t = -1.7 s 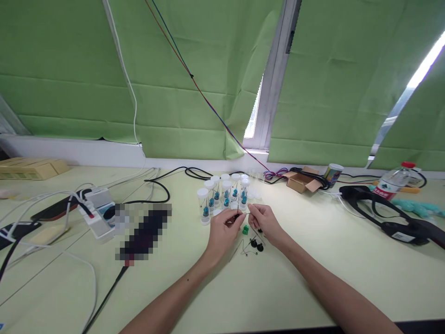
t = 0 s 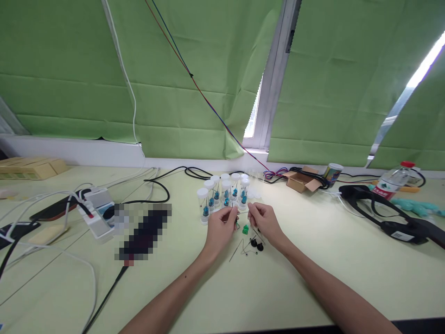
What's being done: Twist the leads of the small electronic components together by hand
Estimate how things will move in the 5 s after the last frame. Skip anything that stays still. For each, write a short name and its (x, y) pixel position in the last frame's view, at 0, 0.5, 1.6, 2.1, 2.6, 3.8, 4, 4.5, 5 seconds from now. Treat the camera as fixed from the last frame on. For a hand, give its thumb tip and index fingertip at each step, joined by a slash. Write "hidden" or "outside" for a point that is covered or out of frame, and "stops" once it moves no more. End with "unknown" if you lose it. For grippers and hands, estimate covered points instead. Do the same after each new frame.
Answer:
small black component with wire leads: (259, 229) (259, 229) (259, 229) (259, 229) (259, 229) (252, 224) (251, 221) (247, 221) (245, 221)
left hand: (239, 208)/(239, 221) (239, 208)/(238, 215) (245, 213)/(246, 221) (245, 214)/(247, 222) (245, 213)/(244, 220) (241, 211)/(242, 215) stops
right hand: (249, 203)/(250, 219) (248, 207)/(251, 216) (247, 219)/(247, 225) (253, 212)/(260, 219) (254, 220)/(258, 225) (256, 220)/(253, 224) (254, 218)/(252, 220) (245, 217)/(250, 219) (243, 218)/(246, 220)

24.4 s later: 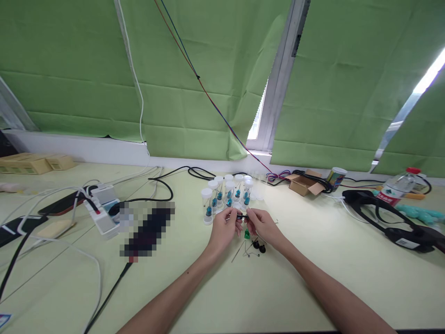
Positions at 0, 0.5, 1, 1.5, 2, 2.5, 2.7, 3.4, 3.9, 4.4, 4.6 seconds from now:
right hand: (247, 209)/(249, 225) (243, 216)/(245, 216) (244, 213)/(247, 224) (246, 209)/(249, 228) (245, 214)/(245, 212) (245, 213)/(246, 215) (245, 212)/(246, 215) (246, 210)/(246, 217) (243, 216)/(244, 216) (244, 213)/(246, 222) (245, 212)/(248, 225)

